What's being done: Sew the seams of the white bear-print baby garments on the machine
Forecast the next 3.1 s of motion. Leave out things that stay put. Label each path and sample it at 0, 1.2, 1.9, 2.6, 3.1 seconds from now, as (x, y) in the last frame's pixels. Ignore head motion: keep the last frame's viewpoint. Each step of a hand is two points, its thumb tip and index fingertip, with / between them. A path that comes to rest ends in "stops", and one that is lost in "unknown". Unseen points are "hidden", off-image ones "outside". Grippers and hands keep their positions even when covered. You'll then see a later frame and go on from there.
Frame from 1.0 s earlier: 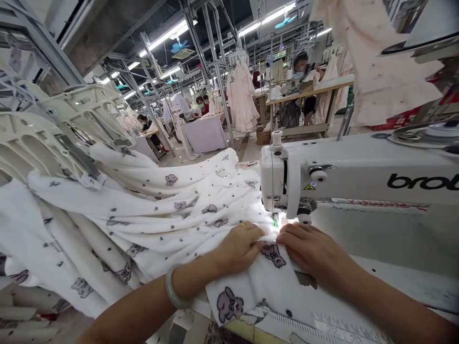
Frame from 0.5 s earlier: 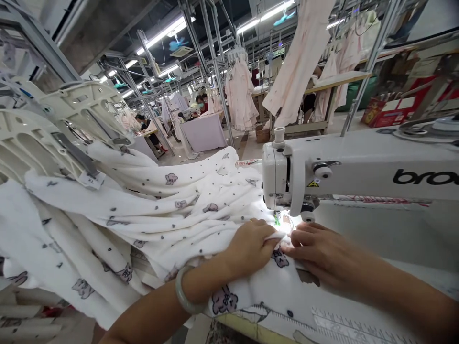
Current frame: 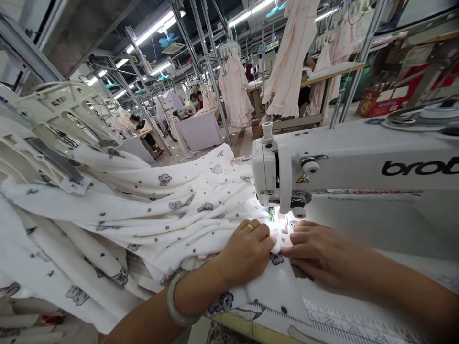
white bear-print baby garment: (222, 236) (219, 223) (217, 228) (215, 229) (213, 230)
left hand: (267, 245)/(272, 244) (256, 230)/(266, 227) (271, 255)/(272, 253) (272, 247)/(267, 252) (260, 242)/(262, 246)
right hand: (288, 253)/(293, 270) (285, 261)/(269, 258) (291, 302)/(288, 308) (286, 289)/(281, 298) (287, 282)/(278, 288)

